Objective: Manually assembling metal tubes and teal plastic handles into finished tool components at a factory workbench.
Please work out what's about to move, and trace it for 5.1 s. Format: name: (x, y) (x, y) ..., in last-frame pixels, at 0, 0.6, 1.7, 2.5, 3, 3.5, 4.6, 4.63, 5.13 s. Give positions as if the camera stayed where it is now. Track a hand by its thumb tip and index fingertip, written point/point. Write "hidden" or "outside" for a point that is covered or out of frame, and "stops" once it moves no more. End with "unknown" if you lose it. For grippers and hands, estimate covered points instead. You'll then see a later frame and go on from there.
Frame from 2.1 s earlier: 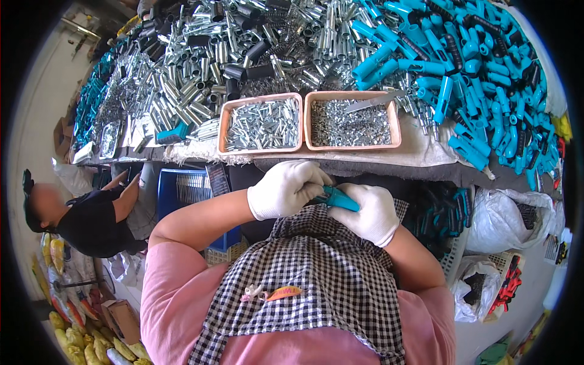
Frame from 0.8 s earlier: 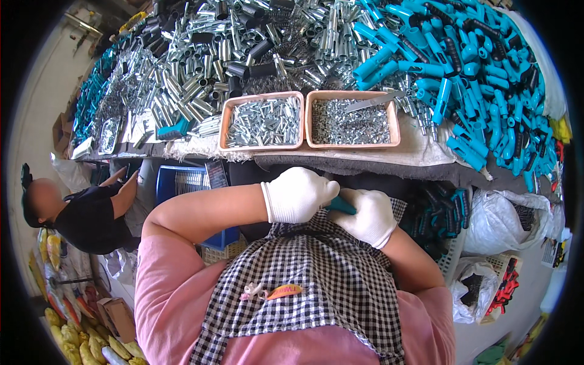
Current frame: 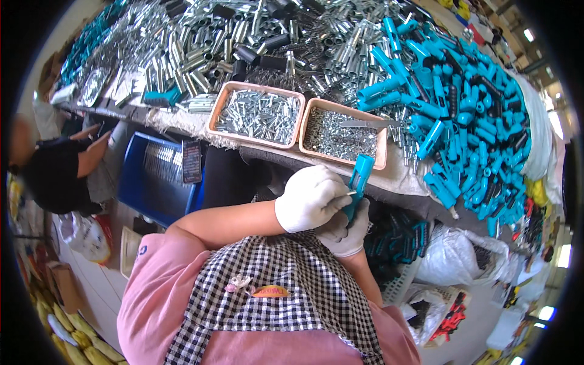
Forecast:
teal barrel with metal tube: (358, 187) (368, 188) (395, 192) (367, 198) (316, 222) (321, 206) (338, 198) (337, 200) (333, 209)
left hand: (347, 201)/(343, 193) (351, 202)/(346, 195) (339, 195)/(341, 184) (342, 208)/(348, 147) (302, 233)/(297, 210) (326, 156)/(340, 154) (322, 194)/(323, 184) (321, 196)/(323, 185) (311, 198)/(323, 189)
right hand: (366, 197)/(338, 201) (383, 206)/(343, 199) (395, 211)/(411, 197) (371, 223)/(384, 201) (324, 235)/(328, 212) (331, 232)/(337, 204) (336, 213)/(345, 189) (335, 215)/(344, 190) (331, 224)/(341, 179)

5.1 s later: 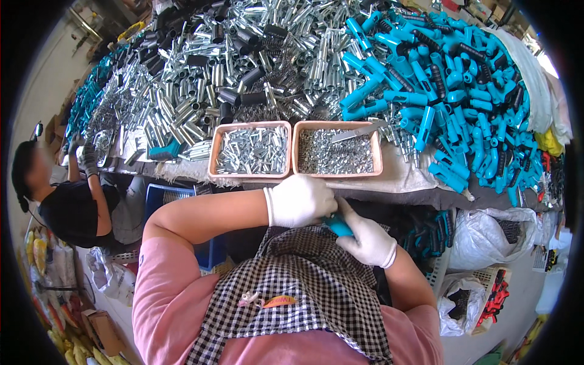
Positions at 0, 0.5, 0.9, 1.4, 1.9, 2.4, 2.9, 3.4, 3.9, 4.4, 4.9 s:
teal barrel with metal tube: (338, 225) (357, 195) (342, 208) (324, 221) (312, 221) (325, 177) (300, 215) (301, 216) (282, 233) (298, 247) (300, 199)
black plastic sleeve: (253, 98) (253, 98) (253, 98) (253, 98) (253, 98) (263, 127) (277, 169) (288, 183) (284, 205) (305, 211) (311, 187)
left hand: (316, 219)/(325, 208) (319, 158)/(310, 155) (329, 197)/(328, 189) (310, 221)/(313, 203) (295, 229)/(303, 210) (255, 96)/(238, 101) (267, 154)/(279, 146) (280, 169)/(295, 159) (282, 176)/(302, 181) (305, 225)/(319, 219) (317, 214)/(311, 190)
right hand: (339, 240)/(340, 195) (364, 207)/(356, 193) (354, 209)/(335, 195) (330, 237)/(323, 210) (320, 237)/(317, 209) (339, 187)/(323, 177) (321, 225)/(296, 211) (318, 213)/(293, 201) (316, 211)/(318, 193) (354, 144)/(357, 142) (363, 135)/(362, 130)

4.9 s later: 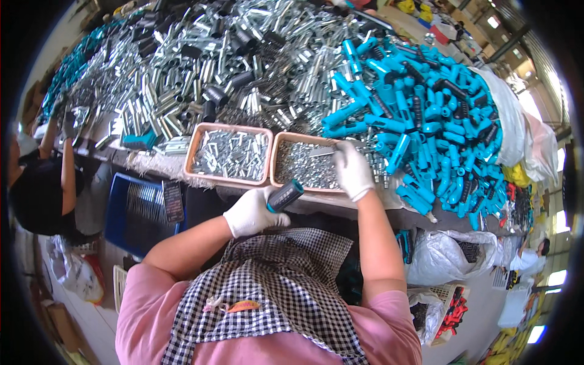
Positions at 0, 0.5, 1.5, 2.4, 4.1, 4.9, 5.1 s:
teal barrel with metal tube: (272, 207) (280, 221) (279, 214) hidden (279, 202) (232, 201) (212, 198)
black plastic sleeve: (285, 196) (294, 217) (295, 207) (271, 208) (263, 204) (226, 209) (207, 206)
teal pistol handle with black grip: hidden hidden hidden (356, 211) (317, 262) hidden hidden
metal rod with coil spring: hidden hidden (319, 199) (304, 205) (293, 207) hidden hidden
left hand: (288, 223)/(283, 200) (291, 236)/(290, 211) (296, 233)/(295, 208) (256, 217)/(255, 198) (258, 223)/(262, 211) (237, 211)/(228, 207) (219, 207)/(210, 202)
right hand: (338, 152)/(337, 147) (316, 217)/(311, 190) (395, 134)/(394, 129) (353, 221)/(343, 199) (322, 233)/(314, 208) (324, 215)/(312, 217) (319, 219)/(311, 219)

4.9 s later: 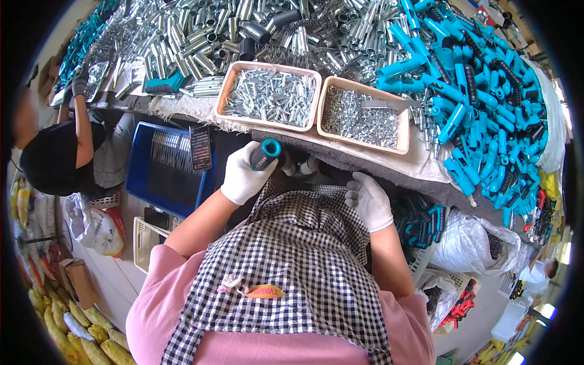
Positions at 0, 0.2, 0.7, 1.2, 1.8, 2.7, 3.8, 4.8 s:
teal barrel with metal tube: (270, 148) (247, 144) (225, 161) (277, 178) (309, 165) (322, 172) (250, 159) (341, 187)
black plastic sleeve: (263, 157) (241, 152) (222, 170) (269, 182) (293, 169) (307, 173) (319, 176) (325, 189)
teal pistol handle with black grip: (471, 86) (471, 86) (471, 86) (471, 90) (495, 81) (450, 133) (343, 164) (370, 110)
left hand: (275, 160)/(265, 155) (254, 154)/(244, 148) (238, 169)/(227, 169) (282, 190)/(274, 178) (295, 177)/(290, 167) (308, 182)/(304, 170) (297, 179)/(300, 165) (318, 200)/(318, 186)
right hand: (369, 176)/(355, 175) (362, 180)/(353, 177) (326, 201)/(316, 188) (479, 99)/(489, 100) (483, 79)/(486, 75) (468, 133)/(451, 108) (349, 190)/(336, 127) (344, 130)/(378, 86)

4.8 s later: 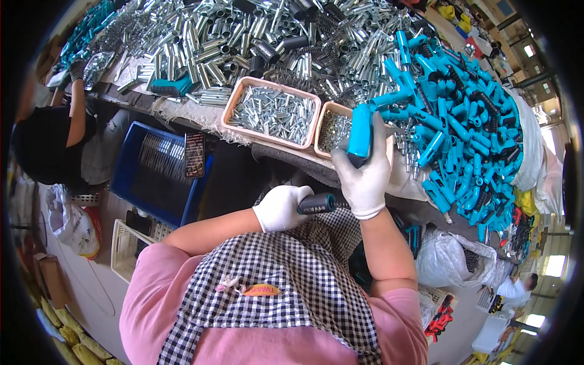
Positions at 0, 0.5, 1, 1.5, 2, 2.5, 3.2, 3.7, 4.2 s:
teal barrel with metal tube: (329, 203) (234, 176) (235, 170) (235, 165) (229, 155) (222, 144) (236, 212) (226, 126) hidden
black plastic sleeve: (315, 204) (300, 190) (292, 221) (297, 195) (293, 220) (292, 168) (286, 224) (301, 174) (283, 164)
teal pistol handle with black grip: (360, 135) (356, 198) (335, 229) (335, 211) (342, 220) (341, 200) (343, 219) (341, 213) (342, 189)
left hand: (308, 214)/(308, 201) (282, 191)/(284, 179) (274, 233)/(279, 221) (274, 194)/(280, 185) (273, 234)/(277, 222) (270, 165)/(276, 151) (265, 241)/(266, 230) (280, 158)/(282, 151) (275, 158)/(285, 147)
right hand: (339, 151)/(370, 115) (352, 212)/(343, 186) (335, 232)/(324, 219) (330, 225)/(319, 195) (336, 236)/(321, 225) (340, 202)/(330, 179) (335, 238)/(322, 231) (339, 204)/(319, 196) (357, 208)/(362, 177)

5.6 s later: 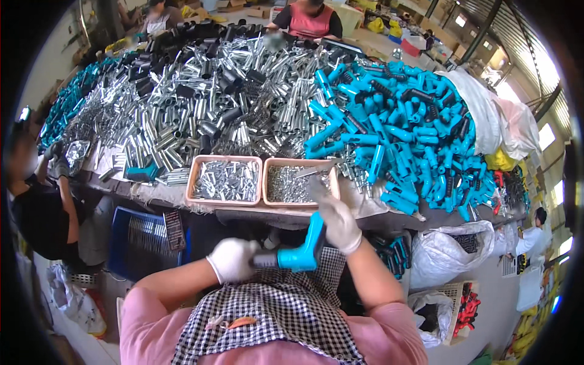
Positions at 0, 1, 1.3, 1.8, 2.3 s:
teal barrel with metal tube: hidden (230, 178) (238, 207) (271, 243) (276, 255)
black plastic sleeve: (265, 261) (241, 212) hidden hidden hidden
teal pistol handle with black grip: (307, 250) (255, 253) (223, 254) hidden hidden
left hand: (250, 262)/(249, 255) (222, 168)/(230, 154) (243, 208)/(250, 210) (273, 250)/(272, 245) (280, 267)/(274, 259)
right hand: (313, 223)/(299, 209) (258, 267)/(256, 231) (331, 193)/(345, 181) (329, 211)/(328, 203) (298, 260)/(293, 252)

